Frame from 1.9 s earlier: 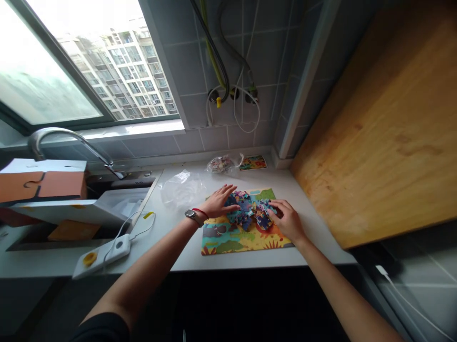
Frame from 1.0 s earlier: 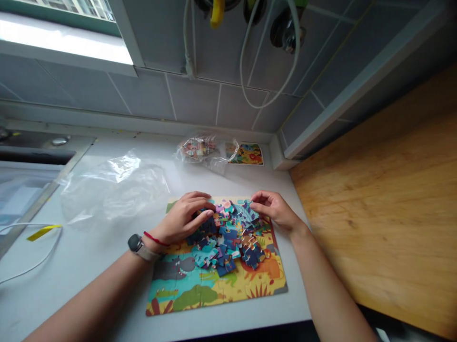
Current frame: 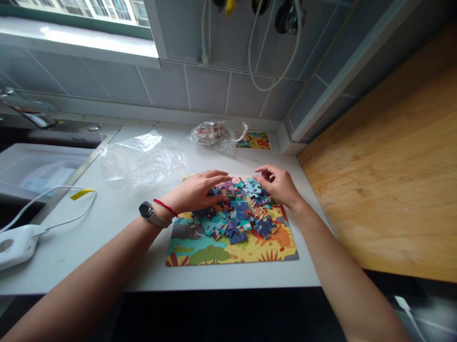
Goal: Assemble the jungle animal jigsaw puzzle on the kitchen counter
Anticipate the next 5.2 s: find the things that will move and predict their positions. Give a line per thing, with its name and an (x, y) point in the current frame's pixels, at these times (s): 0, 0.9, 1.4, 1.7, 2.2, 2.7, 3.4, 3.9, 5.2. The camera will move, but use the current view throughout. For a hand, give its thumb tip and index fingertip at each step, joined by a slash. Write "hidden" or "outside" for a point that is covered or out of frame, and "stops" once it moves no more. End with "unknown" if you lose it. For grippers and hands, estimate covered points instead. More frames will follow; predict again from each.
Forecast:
pile of loose jigsaw pieces: (237, 209) (235, 209) (237, 209) (238, 208) (232, 211) (235, 209) (238, 209) (233, 203) (241, 197)
left hand: (227, 197)/(233, 179) (217, 189)/(221, 188) (224, 194)/(226, 194) (229, 202)/(231, 196) (210, 187)/(220, 190) (222, 207)/(226, 194) (214, 178)/(218, 179) (198, 206)/(211, 181) (211, 179)/(212, 180)
right hand: (252, 176)/(254, 173) (245, 199)/(241, 185) (244, 191)/(237, 180) (243, 187)/(241, 179) (229, 200)/(226, 193) (241, 202)/(233, 192) (254, 199)/(242, 181) (225, 221)/(215, 206) (213, 239)/(204, 219)

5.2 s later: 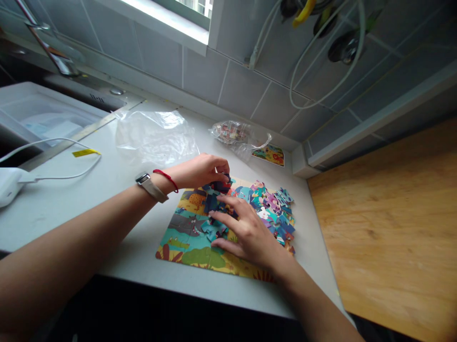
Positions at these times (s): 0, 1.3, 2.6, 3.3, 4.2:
pile of loose jigsaw pieces: (253, 204) (243, 217) stops
dark blue and red jigsaw piece: (224, 183) (235, 180) (231, 175) (229, 176) (233, 179)
blue jigsaw piece with red figure: hidden (256, 191) (249, 193) (247, 196) (245, 213)
left hand: (225, 178)/(225, 179) (239, 181)/(246, 174) (245, 181)/(240, 182) (242, 187)/(239, 179) (239, 187)/(239, 179)
right hand: (213, 241)/(209, 216) (259, 187)/(261, 189) (249, 192)/(256, 198) (246, 193)/(255, 202) (237, 203)/(248, 205)

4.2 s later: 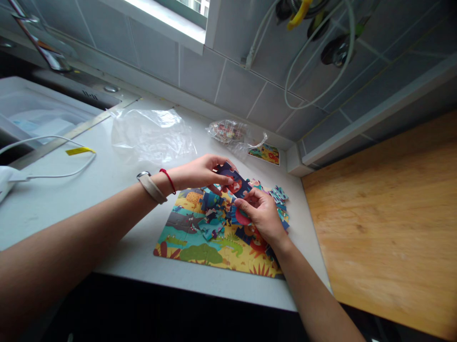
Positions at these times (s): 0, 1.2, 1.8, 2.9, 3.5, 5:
dark blue and red jigsaw piece: (230, 178) (187, 201) (193, 207) (178, 207) (174, 209) (177, 214)
blue jigsaw piece with red figure: (241, 210) (243, 215) (242, 217) (191, 237) (170, 239) (174, 227)
left hand: (236, 185)/(236, 178) (183, 195)/(192, 176) (168, 215)/(191, 208) (163, 204)/(183, 200) (171, 200)/(180, 196) (162, 208)/(184, 205)
right hand: (234, 200)/(245, 203) (237, 206)/(234, 208) (236, 207)/(234, 209) (197, 242)/(199, 232) (176, 253)/(174, 239) (177, 246)/(173, 233)

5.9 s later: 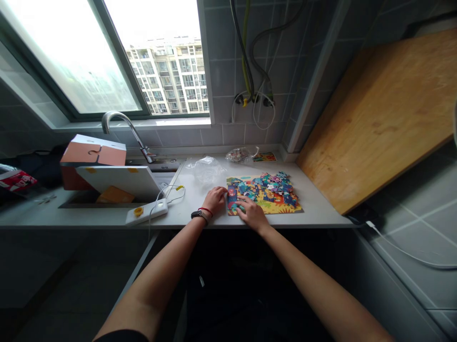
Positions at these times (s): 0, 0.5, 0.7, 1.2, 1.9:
right hand: (237, 209)/(233, 204) (237, 205)/(233, 202) (237, 205)/(233, 202) (237, 204)/(231, 202) (259, 194)/(255, 194)

